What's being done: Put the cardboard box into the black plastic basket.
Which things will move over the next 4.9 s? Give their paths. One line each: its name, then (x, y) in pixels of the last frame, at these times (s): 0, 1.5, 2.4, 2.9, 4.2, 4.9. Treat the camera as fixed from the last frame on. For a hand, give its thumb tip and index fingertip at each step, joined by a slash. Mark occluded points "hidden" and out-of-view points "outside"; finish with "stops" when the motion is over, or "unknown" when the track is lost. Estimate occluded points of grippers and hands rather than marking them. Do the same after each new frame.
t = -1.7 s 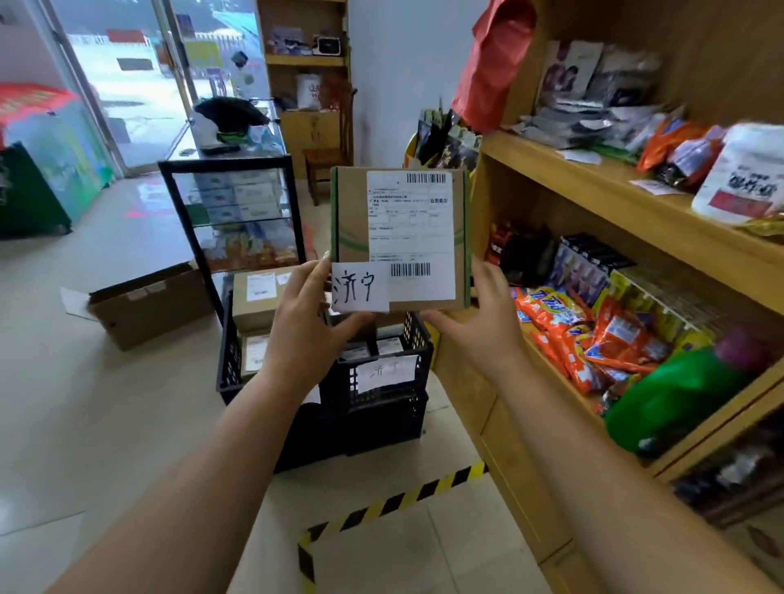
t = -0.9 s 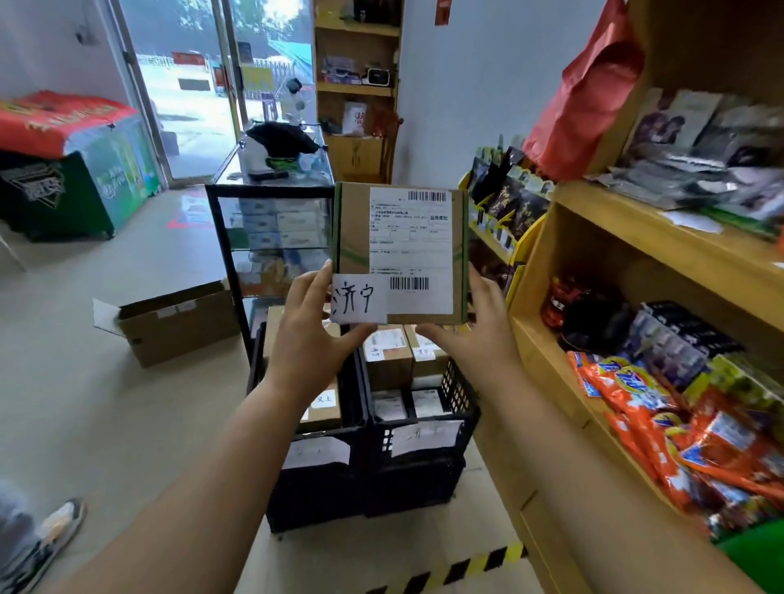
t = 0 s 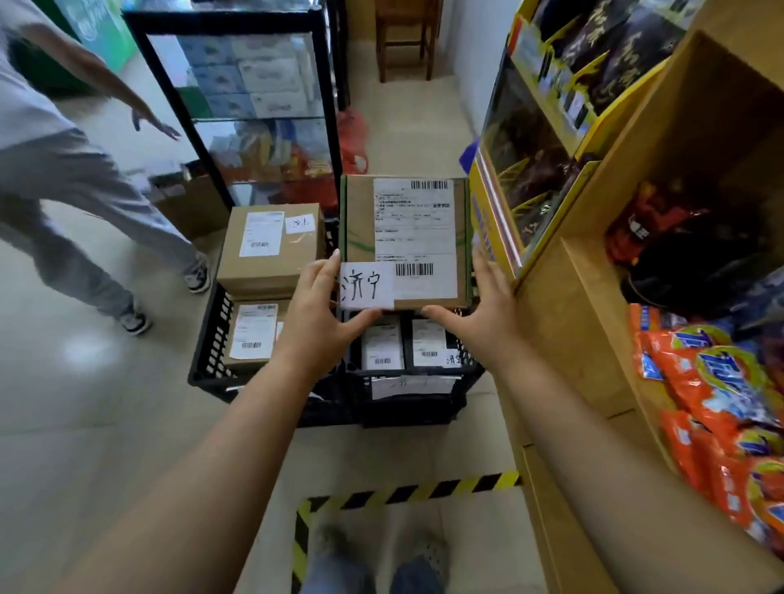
small cardboard box with green edges: (404, 242) (411, 321) (418, 334) (425, 332) (430, 328) (430, 328)
left hand: (376, 306)/(336, 248) (394, 352)/(387, 333) (397, 361)/(396, 345) (409, 360)/(400, 330) (391, 328)/(382, 311) (382, 100)/(380, 66)
right hand: (423, 305)/(474, 242) (425, 348)/(443, 320) (431, 358)/(441, 329) (430, 353)/(434, 329) (416, 329)/(421, 311) (440, 112)/(465, 69)

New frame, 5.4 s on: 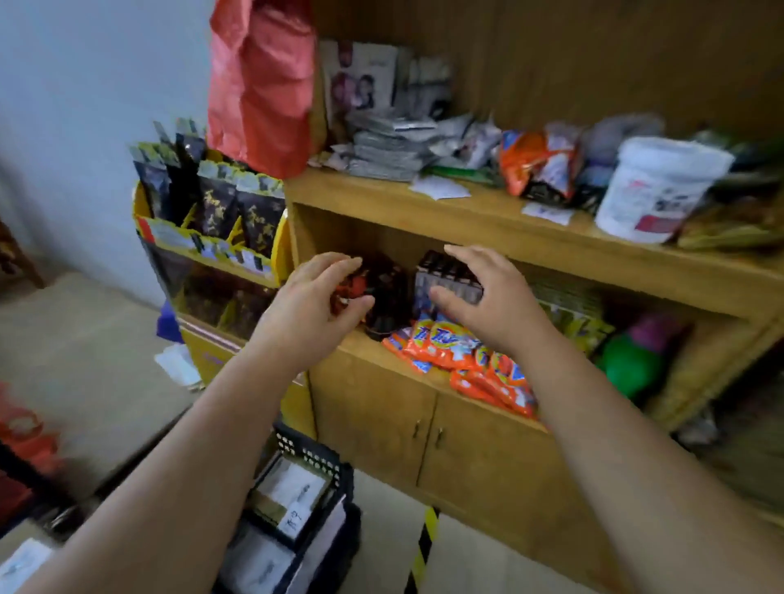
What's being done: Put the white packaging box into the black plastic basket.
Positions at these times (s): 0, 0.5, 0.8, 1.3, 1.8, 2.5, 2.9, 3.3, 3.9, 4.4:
left hand: (369, 295)/(357, 257) outside outside unknown
right hand: (432, 288)/(443, 248) outside outside unknown

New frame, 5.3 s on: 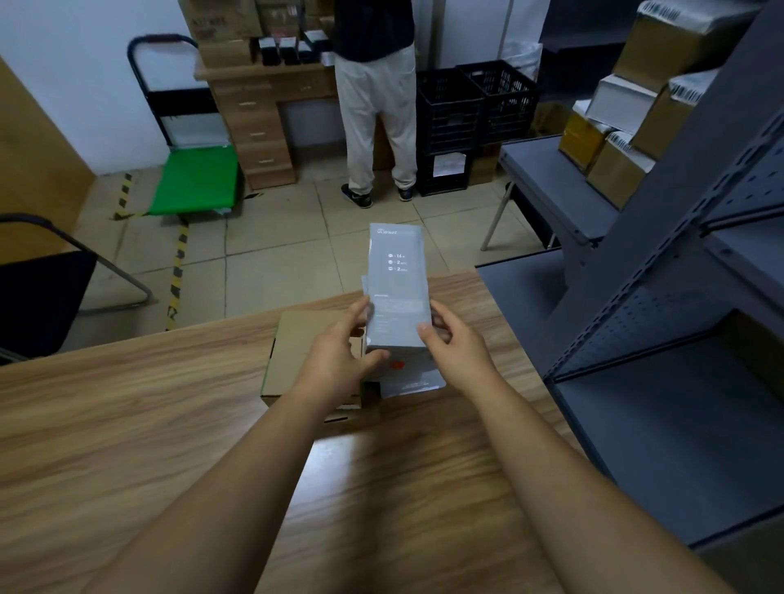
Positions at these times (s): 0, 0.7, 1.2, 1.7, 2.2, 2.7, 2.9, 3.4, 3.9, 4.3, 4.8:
long white-grey packaging box: (397, 287) (408, 304) (379, 259) outside outside outside hidden hidden hidden hidden hidden
left hand: (386, 352)/(368, 294) (389, 369)/(363, 315) (362, 344)/(346, 286) (169, 218)/(33, 73) (26, 236)/outside unknown
right hand: (422, 323)/(425, 298) (423, 347)/(439, 317) (392, 344)/(407, 276) (234, 208)/(274, 2) (99, 224)/outside outside unknown

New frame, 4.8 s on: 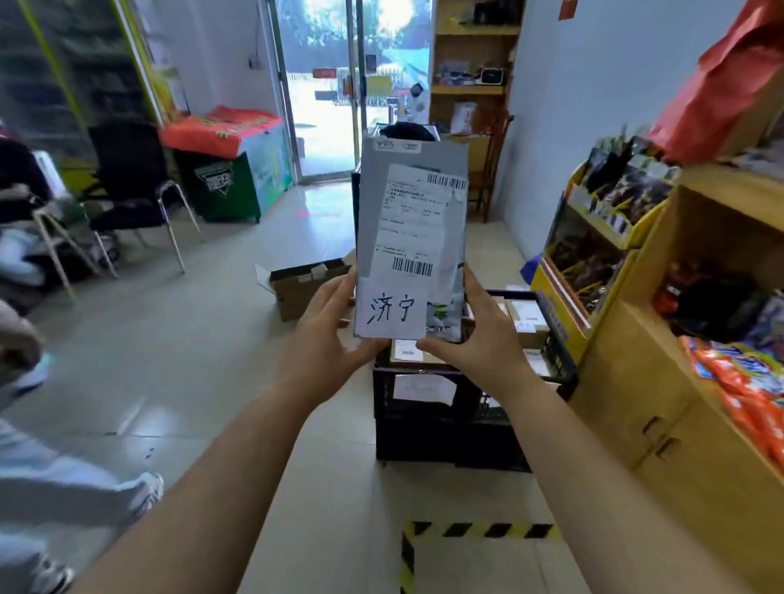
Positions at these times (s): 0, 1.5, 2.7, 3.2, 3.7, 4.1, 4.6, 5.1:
long white-grey packaging box: (412, 239) (622, 185) (560, 228) (527, 255) (523, 289) (522, 313) (511, 325) (503, 338)
left hand: (386, 340)/(357, 264) (557, 276)/(543, 214) (541, 278)/(521, 249) (516, 297)/(499, 274) (518, 326)/(498, 303) (520, 347)/(499, 326) (507, 355)/(489, 336) (502, 361)/(485, 346)
right hand: (417, 336)/(452, 256) (587, 272)/(626, 208) (560, 277)/(570, 247) (531, 294)/(542, 269) (531, 324)/(540, 298) (533, 344)/(536, 320) (521, 354)/(525, 332) (513, 364)/(513, 349)

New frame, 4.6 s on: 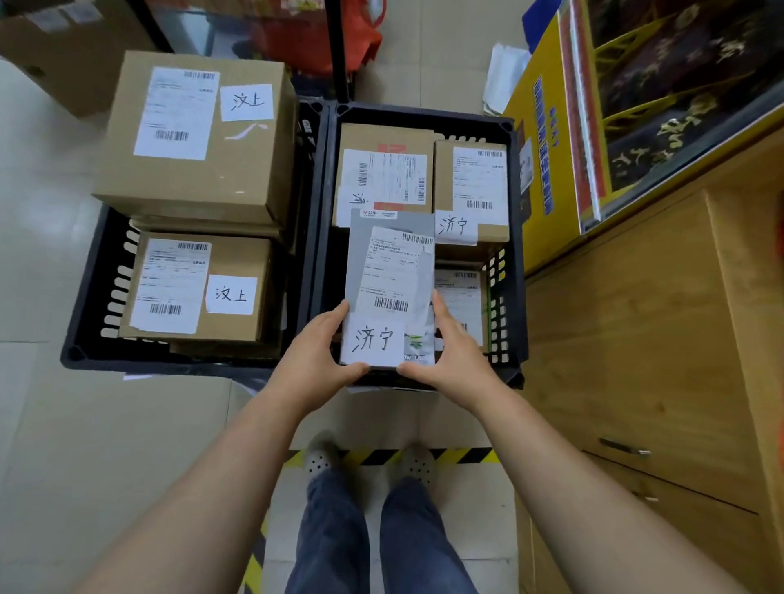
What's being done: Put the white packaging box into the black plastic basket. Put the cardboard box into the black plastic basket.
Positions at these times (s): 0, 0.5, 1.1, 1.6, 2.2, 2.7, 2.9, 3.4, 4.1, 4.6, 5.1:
long white-grey packaging box: (390, 288) (379, 297) (379, 303) (375, 303) (371, 301) (369, 305) (369, 305) (368, 307) (368, 344) (368, 344) hidden
left hand: (366, 364)/(340, 295) (364, 355)/(340, 303) (369, 353)/(352, 318) (364, 346)/(352, 318) (376, 328)/(361, 298) (351, 300)/(342, 275) (346, 304)/(336, 276) (341, 313)/(331, 282) (402, 253)/(378, 125) unknown
right hand: (398, 366)/(434, 286) (389, 359)/(406, 304) (385, 356)/(400, 306) (385, 351)/(392, 304) (384, 346)/(393, 299) (377, 349)/(389, 302) (379, 353)/(388, 303) (377, 357)/(387, 301) (487, 261)/(514, 152) unknown

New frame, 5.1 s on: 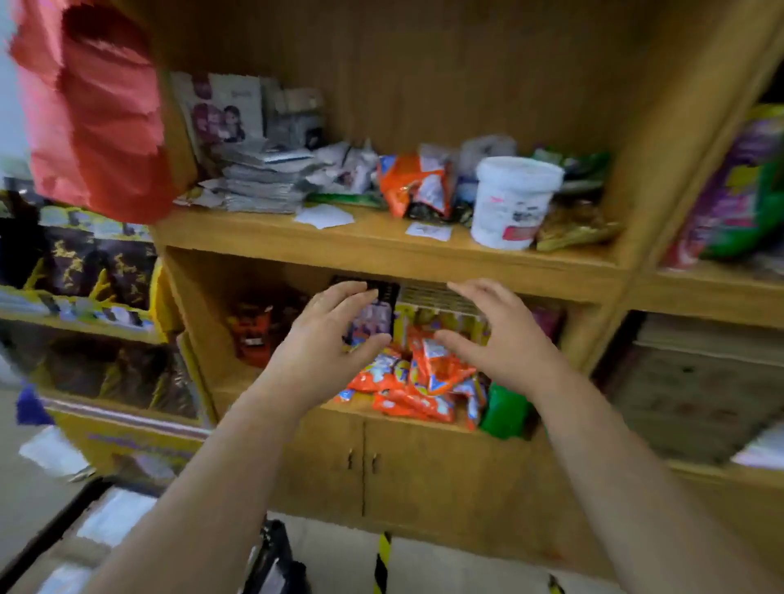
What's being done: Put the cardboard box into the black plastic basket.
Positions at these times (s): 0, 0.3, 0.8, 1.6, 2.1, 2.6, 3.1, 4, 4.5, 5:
left hand: (388, 336)/(373, 293) (739, 405)/(693, 350) outside unknown
right hand: (434, 338)/(445, 287) outside unknown

